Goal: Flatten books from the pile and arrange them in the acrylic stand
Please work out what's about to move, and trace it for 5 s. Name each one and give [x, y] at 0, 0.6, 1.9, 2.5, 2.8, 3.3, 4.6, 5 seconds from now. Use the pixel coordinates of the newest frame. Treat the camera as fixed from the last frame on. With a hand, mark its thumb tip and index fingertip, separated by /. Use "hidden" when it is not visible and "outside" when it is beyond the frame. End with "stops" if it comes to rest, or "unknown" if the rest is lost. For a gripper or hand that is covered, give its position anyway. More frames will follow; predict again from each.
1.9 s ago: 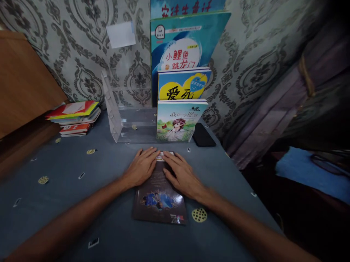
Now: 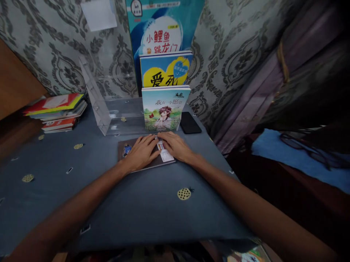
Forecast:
blue fantasy paperback with brown back cover: [147, 154] [146, 154] [151, 161] [153, 162] [150, 163] [132, 162] [123, 159] [122, 155]
left hand: [161, 151]/[160, 141] [151, 170]/[153, 154] [139, 162]/[137, 162] [151, 144]/[154, 139] [150, 145]/[152, 140] [149, 152]/[145, 144] [142, 155]/[142, 154] [139, 162]/[144, 155]
right hand: [163, 141]/[155, 136] [164, 147]/[157, 142] [169, 143]/[161, 141] [170, 142]/[161, 138] [168, 145]/[160, 141] [157, 151]/[150, 150] [161, 148]/[153, 141] [157, 152]/[149, 146]

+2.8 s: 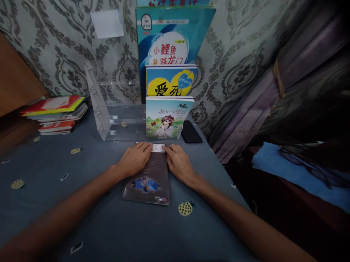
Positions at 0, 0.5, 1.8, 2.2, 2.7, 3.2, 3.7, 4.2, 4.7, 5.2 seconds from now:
blue fantasy paperback with brown back cover: [149, 172] [131, 171] [122, 168] [121, 163] [120, 163] stops
left hand: [150, 153]/[153, 148] [150, 161]/[145, 152] [142, 164]/[141, 163] [139, 171]/[144, 164] [140, 175]/[140, 170] [141, 173]/[141, 170] [142, 175]/[141, 167] [141, 175]/[140, 170] [138, 173]/[139, 170] [139, 171]/[136, 169]
right hand: [168, 154]/[161, 150] [158, 161]/[151, 159] [162, 157]/[153, 149] [158, 161]/[150, 154] [155, 164]/[146, 162] [155, 166]/[145, 169] [150, 169]/[144, 171] [153, 169]/[146, 170] [151, 171]/[146, 169] [148, 178]/[147, 175]

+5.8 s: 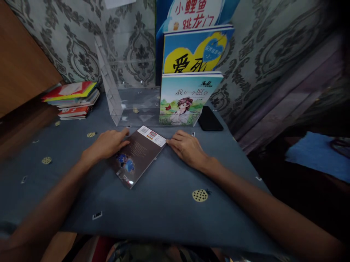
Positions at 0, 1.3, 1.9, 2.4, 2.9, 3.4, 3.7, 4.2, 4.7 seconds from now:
left hand: [129, 140]/[127, 137] [148, 182]/[151, 171] [148, 181]/[150, 172] [141, 175]/[150, 171] [138, 173]/[149, 172] [139, 173]/[148, 173] [141, 179]/[149, 175] [143, 178]/[151, 172] [158, 150]/[162, 141]
right hand: [168, 143]/[167, 145] [165, 167]/[154, 166] [163, 178]/[155, 178] [163, 176]/[155, 174] [162, 176]/[154, 172] [162, 177]/[154, 174] [162, 181]/[155, 180] [163, 188]/[155, 183] [162, 190]/[153, 183]

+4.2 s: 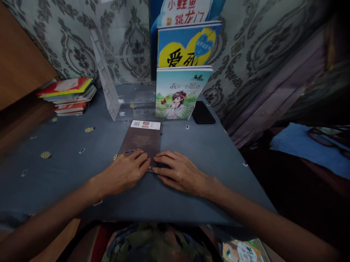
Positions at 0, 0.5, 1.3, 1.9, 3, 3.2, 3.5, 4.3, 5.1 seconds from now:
blue fantasy paperback with brown back cover: [141, 144] [140, 144] [140, 144] [139, 145] [141, 147] [141, 147] [141, 147] [141, 147] [150, 139]
left hand: [140, 167]/[148, 162] [154, 142]/[158, 134] [156, 132]/[159, 126] [154, 131]/[156, 124] [142, 143]/[148, 135] [142, 143]/[148, 135] [133, 137]/[139, 131] [125, 149]/[141, 154] [137, 143]/[146, 135]
right hand: [159, 175]/[151, 171] [158, 177]/[150, 171] [159, 176]/[151, 171] [159, 176]/[152, 172] [164, 175]/[160, 174] [164, 176]/[159, 174] [163, 177]/[157, 171] [165, 173]/[156, 166] [175, 155]/[162, 146]

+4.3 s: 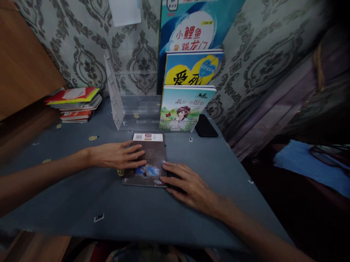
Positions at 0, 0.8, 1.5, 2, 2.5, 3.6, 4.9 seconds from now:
blue fantasy paperback with brown back cover: [145, 159] [155, 152] [157, 119] [166, 120] [163, 120] [181, 96] [183, 94]
left hand: [129, 161]/[145, 167] [142, 155]/[151, 147] [154, 122]/[148, 110] [159, 119]/[157, 113] [158, 135]/[154, 128] [170, 115]/[168, 102] [171, 111]/[165, 107]
right hand: [169, 188]/[160, 180] [180, 170]/[167, 160] [171, 123]/[169, 121] [181, 123]/[179, 122] [175, 134]/[177, 134] [191, 112]/[190, 110] [192, 109]/[197, 110]

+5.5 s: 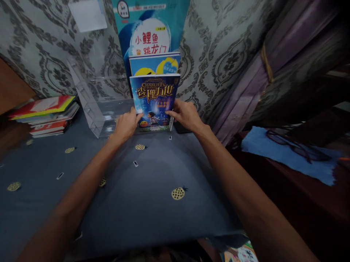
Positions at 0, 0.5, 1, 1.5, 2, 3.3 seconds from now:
blue fantasy paperback with brown back cover: [154, 103] [154, 107] [155, 110] stops
right hand: [164, 111]/[168, 109] [169, 117]/[171, 116] [176, 95]/[171, 83] [173, 96]/[174, 95] [166, 105]/[170, 115] [167, 108]/[168, 103]

